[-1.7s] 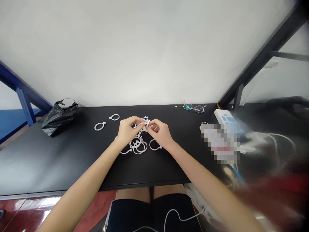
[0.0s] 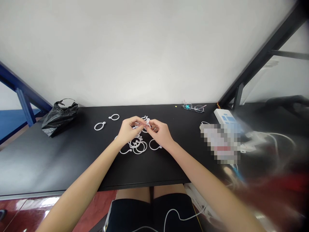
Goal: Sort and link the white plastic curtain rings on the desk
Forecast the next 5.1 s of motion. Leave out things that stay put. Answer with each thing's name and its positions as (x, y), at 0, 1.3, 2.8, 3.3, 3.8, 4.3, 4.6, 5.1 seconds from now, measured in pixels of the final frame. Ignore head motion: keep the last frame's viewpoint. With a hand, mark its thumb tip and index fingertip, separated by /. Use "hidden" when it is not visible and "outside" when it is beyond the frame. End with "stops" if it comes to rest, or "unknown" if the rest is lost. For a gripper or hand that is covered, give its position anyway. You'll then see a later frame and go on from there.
left hand: (145, 125)/(145, 125) (143, 130)/(147, 130) (143, 131)/(146, 132) stops
right hand: (146, 127)/(145, 126) (148, 132)/(145, 130) (148, 133)/(147, 133) stops

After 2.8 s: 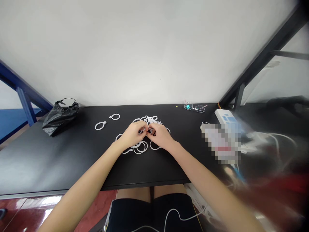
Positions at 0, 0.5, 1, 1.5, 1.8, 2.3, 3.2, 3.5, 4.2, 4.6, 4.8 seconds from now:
left hand: (144, 131)/(147, 132) (143, 131)/(147, 133) (143, 131)/(147, 132) (144, 132)/(146, 133) (143, 132)/(146, 133) (144, 131)/(145, 133) (144, 130)/(146, 132) (144, 129)/(146, 131) (147, 130)/(146, 129) (150, 131)/(149, 127) (151, 131)/(149, 128)
right hand: (149, 133)/(147, 133) (148, 133)/(147, 133) (148, 133)/(147, 133) (148, 133)/(147, 133) (148, 133)/(147, 133) (148, 133)/(147, 133) (149, 130)/(147, 130) (149, 128)/(148, 127) (150, 125)/(148, 125) (151, 123)/(148, 123) (152, 122)/(149, 123)

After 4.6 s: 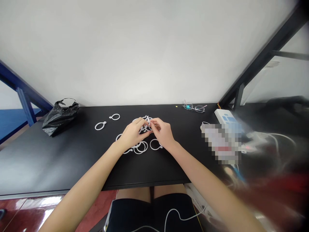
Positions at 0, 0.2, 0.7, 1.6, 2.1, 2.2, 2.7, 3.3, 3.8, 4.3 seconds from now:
left hand: (150, 131)/(149, 127) (151, 131)/(149, 128) (150, 129)/(146, 132) (148, 128)/(145, 131) (148, 129)/(145, 133) (148, 130)/(145, 134) (147, 131)/(145, 135) (148, 132)/(145, 135) (149, 131)/(144, 135) (146, 123)/(144, 129)
right hand: (151, 123)/(149, 123) (152, 123)/(149, 123) (150, 123)/(149, 123) (149, 125)/(148, 123) (149, 126)/(148, 126) (149, 127)/(147, 127) (149, 128)/(146, 128) (149, 129)/(146, 129) (149, 126)/(149, 130) (151, 123)/(149, 125)

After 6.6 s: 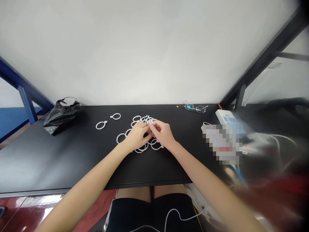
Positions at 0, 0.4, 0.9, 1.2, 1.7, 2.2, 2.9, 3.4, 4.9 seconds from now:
left hand: (151, 132)/(150, 135) (152, 132)/(145, 138) (152, 132)/(144, 139) (151, 132)/(143, 139) (151, 131)/(143, 138) (151, 133)/(145, 139) stops

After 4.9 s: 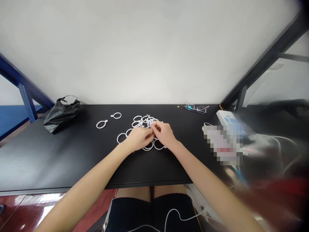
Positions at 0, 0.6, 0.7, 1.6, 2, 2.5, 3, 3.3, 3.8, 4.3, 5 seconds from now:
white plastic curtain ring: (152, 129) (152, 129) (152, 129) (152, 129) (152, 129) (152, 128) (146, 124) (149, 125) (151, 123) (152, 123) (149, 213)
left hand: (153, 133)/(147, 139) (153, 133)/(147, 139) (153, 134)/(147, 140) (153, 134)/(147, 140) (153, 134)/(147, 140) (154, 133)/(148, 139) (149, 117)/(143, 124) (151, 121)/(147, 121) (156, 130)/(158, 121) (155, 129)/(156, 119) (137, 113)/(137, 111)
right hand: (152, 125)/(154, 132) (151, 125)/(154, 132) (151, 125)/(154, 132) (151, 125)/(155, 132) (151, 126)/(155, 132) (152, 124)/(155, 131) (147, 129)/(149, 131) (149, 125)/(149, 128) (151, 123)/(149, 126) (155, 120)/(153, 120) (156, 120)/(153, 120)

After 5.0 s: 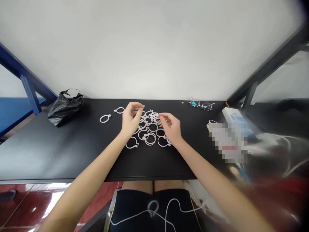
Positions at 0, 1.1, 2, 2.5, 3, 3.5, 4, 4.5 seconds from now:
white plastic curtain ring: (153, 208) (137, 222) (145, 120) (145, 121) (120, 112) (120, 114) stops
left hand: (141, 109)/(142, 106) (142, 110)/(142, 109) (144, 110)/(148, 121) (144, 110)/(148, 124) (129, 106)/(127, 110) (128, 111)/(126, 111) (141, 117)/(144, 116) (145, 113)/(147, 114)
right hand: (161, 117)/(158, 116) (140, 210)/(150, 220) (149, 122)/(152, 130) (148, 123)/(153, 132) (152, 121)/(154, 128) (151, 122)/(155, 130) (150, 121)/(154, 129) (150, 119)/(152, 116)

